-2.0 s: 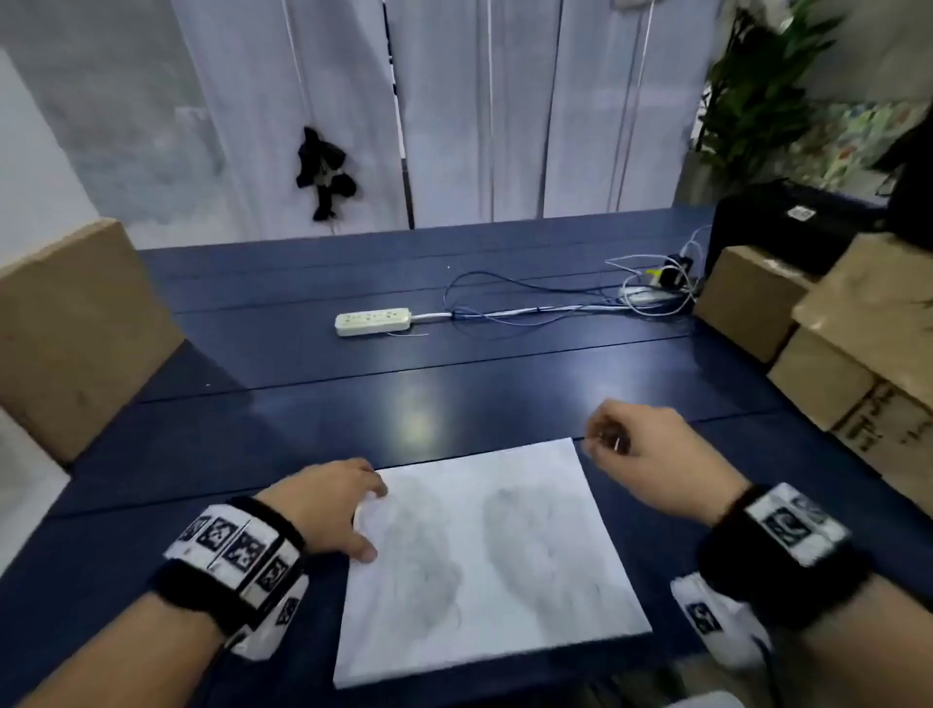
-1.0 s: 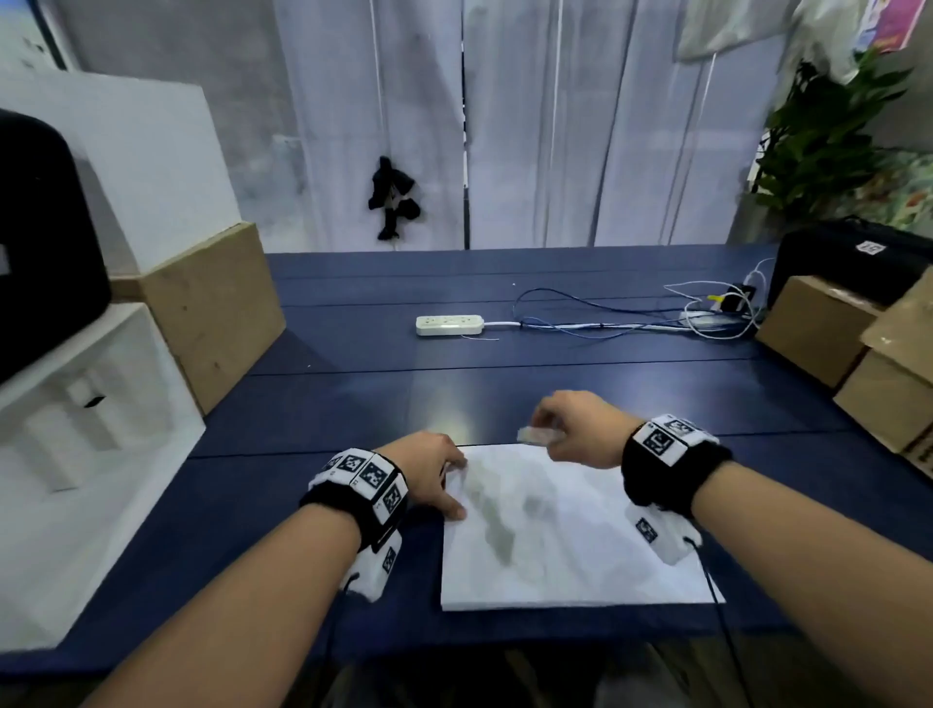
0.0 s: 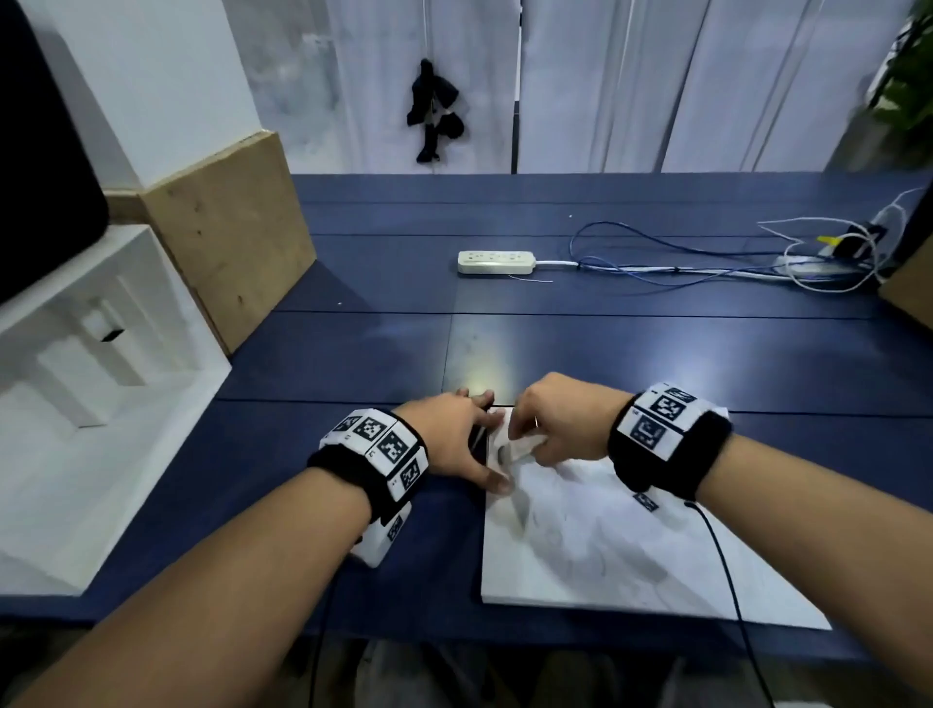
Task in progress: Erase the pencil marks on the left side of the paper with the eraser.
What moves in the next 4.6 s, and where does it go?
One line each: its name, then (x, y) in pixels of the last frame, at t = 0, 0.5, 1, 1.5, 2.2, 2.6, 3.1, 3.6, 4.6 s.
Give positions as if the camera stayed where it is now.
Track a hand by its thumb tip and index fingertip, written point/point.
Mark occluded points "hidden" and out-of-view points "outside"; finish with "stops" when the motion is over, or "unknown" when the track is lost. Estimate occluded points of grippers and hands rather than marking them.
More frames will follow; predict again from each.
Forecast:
small white eraser: (520, 447) (519, 418) (526, 415) (526, 421) (525, 437) (529, 454) (524, 430) (532, 413) (540, 470)
right hand: (538, 453)/(512, 438) (541, 429)/(517, 410) (540, 425)/(527, 412) (545, 431)/(524, 417) (538, 442)/(519, 429) (543, 461)/(519, 448) (535, 433)/(512, 420) (541, 418)/(525, 405) (554, 476)/(534, 462)

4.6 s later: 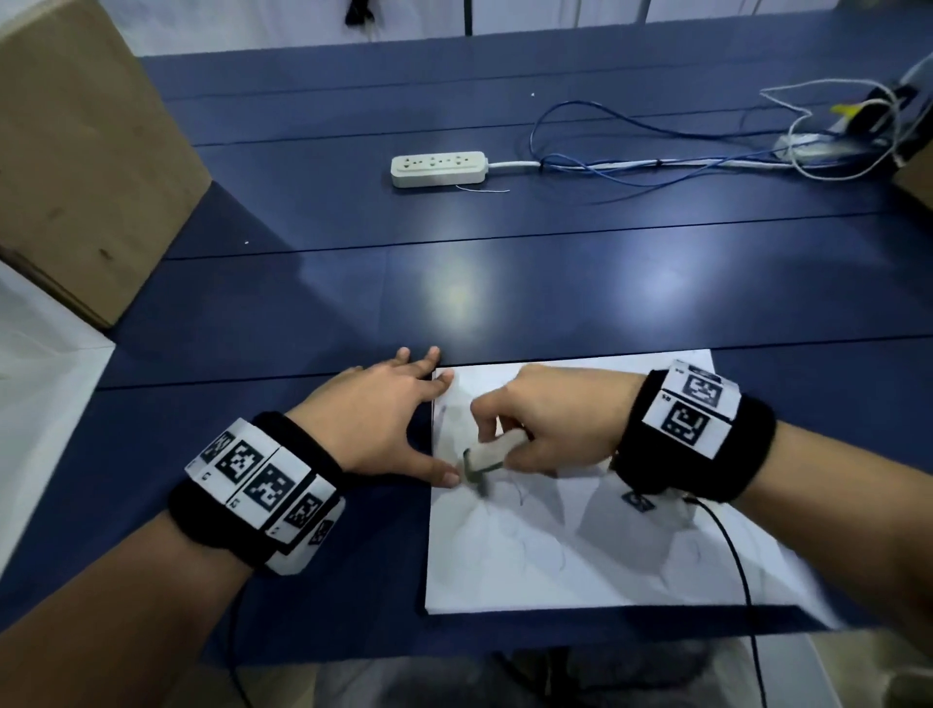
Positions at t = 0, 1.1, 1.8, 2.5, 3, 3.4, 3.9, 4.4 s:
small white eraser: (493, 453) (489, 430) (500, 379) (501, 375) (504, 383) (504, 376) (509, 417) (515, 450)
left hand: (461, 482)/(452, 367) (460, 483)/(454, 369) (459, 486)/(453, 378) (468, 484)/(450, 390) (468, 483)/(447, 390) (464, 483)/(447, 393) (464, 485)/(460, 386) (465, 485)/(460, 389)
right hand: (508, 458)/(485, 443) (505, 436)/(484, 419) (511, 388)/(495, 371) (511, 377)/(494, 364) (516, 392)/(500, 378) (516, 386)/(501, 371) (530, 423)/(512, 411) (533, 456)/(519, 439)

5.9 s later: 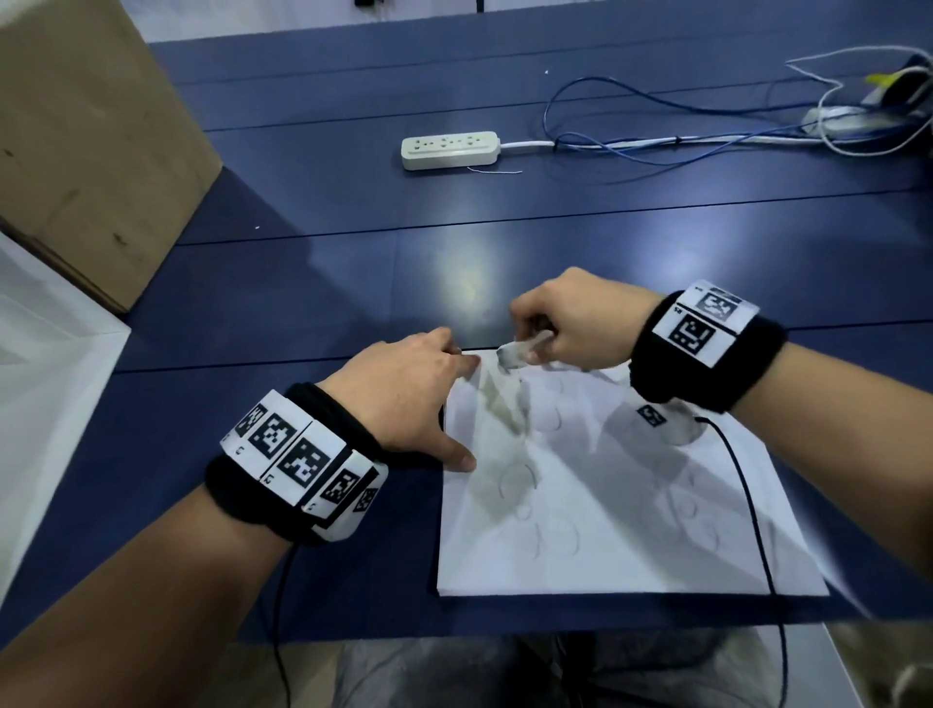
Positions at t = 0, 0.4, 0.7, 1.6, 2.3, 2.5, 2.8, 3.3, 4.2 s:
small white eraser: (523, 350) (522, 348) (530, 400) (522, 380) (544, 428) (542, 359) (532, 391) (532, 361) (529, 345)
left hand: (480, 469)/(475, 374) (480, 474)/(470, 377) (482, 473)/(466, 383) (480, 478)/(466, 392) (480, 476)/(462, 392) (480, 476)/(462, 391) (480, 475)/(462, 392) (481, 475)/(466, 387) (478, 474)/(468, 386)
right hand: (524, 357)/(529, 348) (514, 356)/(524, 344) (525, 413)/(526, 397) (526, 384)/(523, 372) (553, 435)/(548, 420) (540, 363)/(546, 350) (537, 394)/(533, 381) (535, 362)/(536, 350) (517, 347)/(538, 336)

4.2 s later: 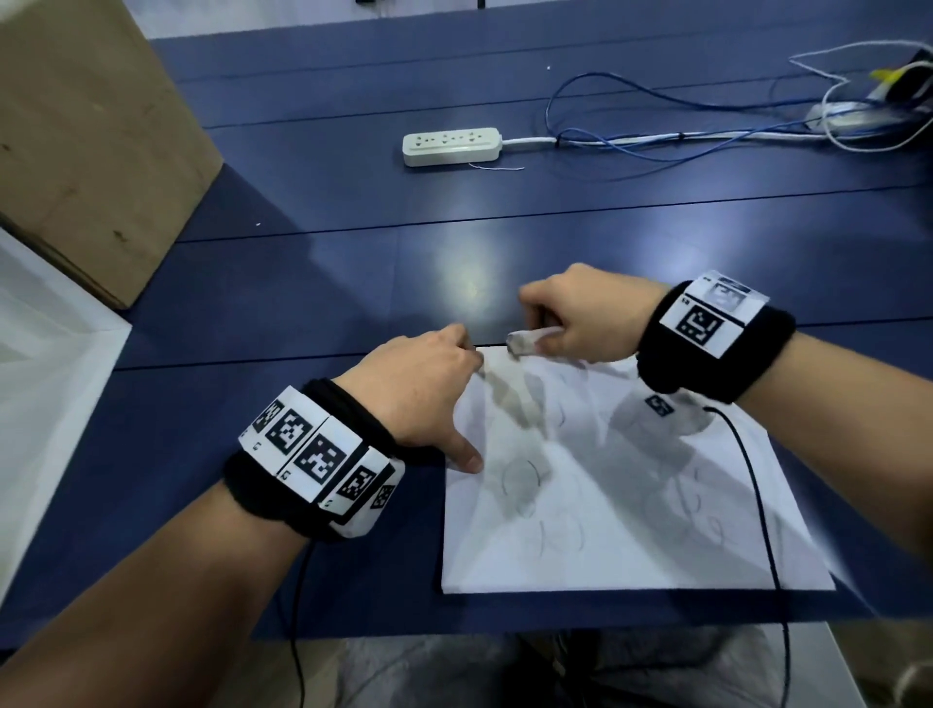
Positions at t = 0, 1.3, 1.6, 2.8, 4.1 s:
small white eraser: (532, 342) (548, 353) (546, 356) (558, 417) (559, 397)
left hand: (481, 471)/(470, 382) (498, 464)/(499, 369) stops
right hand: (520, 343)/(541, 332) (543, 360)/(554, 347) (543, 364)/(550, 351) (564, 423)/(563, 404) (559, 401)/(561, 387)

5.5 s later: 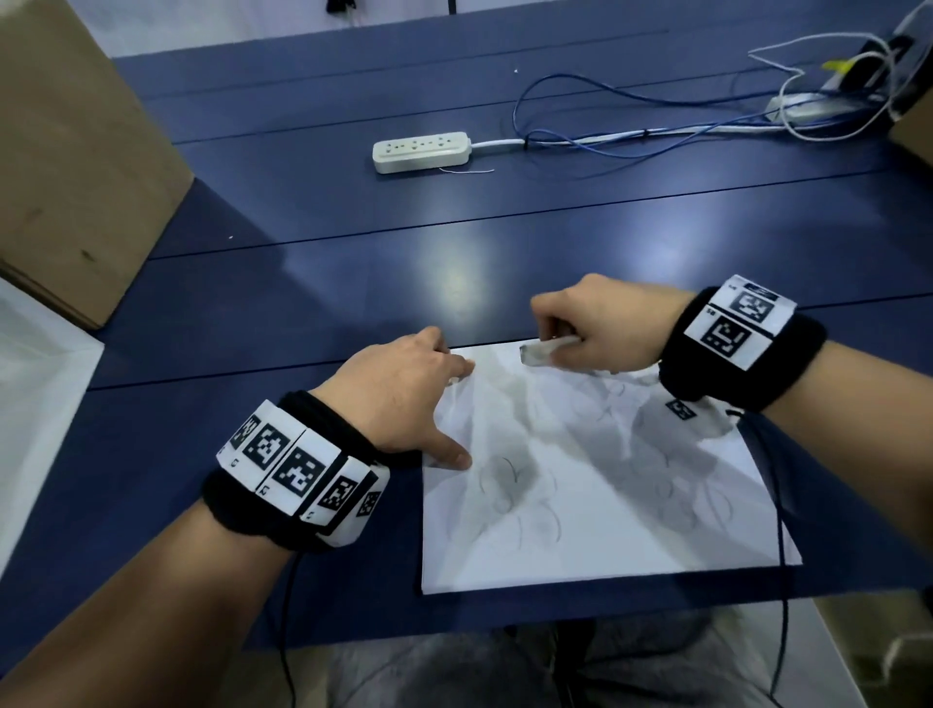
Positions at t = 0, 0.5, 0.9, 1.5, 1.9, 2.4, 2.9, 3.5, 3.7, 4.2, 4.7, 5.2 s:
small white eraser: (547, 349) (550, 371) (554, 374) (557, 406) (551, 410) (545, 349) (551, 352) (543, 427) (537, 345) (527, 366) (539, 430) (542, 437)
left hand: (472, 462)/(473, 366) (472, 462)/(471, 368) (472, 462)/(473, 367) (472, 462)/(473, 368) (472, 463)/(471, 368) (472, 463)/(473, 365) (472, 460)/(473, 363) (472, 463)/(473, 366) (471, 462)/(473, 366) (470, 462)/(469, 370) (472, 460)/(473, 363) (439, 564)/(450, 404)
right hand: (532, 352)/(556, 340) (548, 376)/(559, 364) (549, 382)/(563, 372) (547, 407)/(561, 392) (541, 418)/(556, 399) (540, 354)/(553, 342) (540, 354)/(562, 343) (555, 428)/(553, 412) (525, 351)/(546, 339) (529, 373)/(534, 358) (547, 427)/(546, 415) (531, 442)/(541, 418)

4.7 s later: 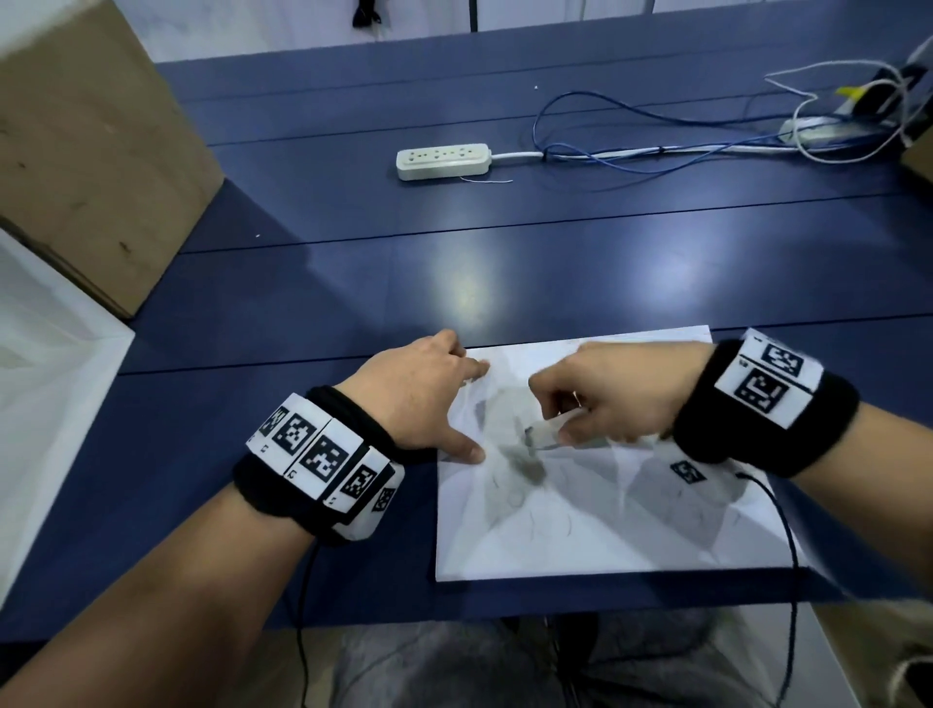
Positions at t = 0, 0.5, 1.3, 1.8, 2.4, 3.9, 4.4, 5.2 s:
small white eraser: (551, 429) (555, 435) (476, 481) (481, 467) (475, 522) (497, 440) (499, 457) (507, 447)
left hand: (485, 455)/(489, 363) (451, 553)/(466, 402) (446, 553)/(459, 392) stops
right hand: (559, 427)/(559, 415) (545, 439)/(554, 418) (472, 480)/(464, 466) (481, 466)/(473, 452) (477, 523)/(473, 522) (490, 440)/(491, 426) (495, 464)/(490, 447) (502, 454)/(498, 438)

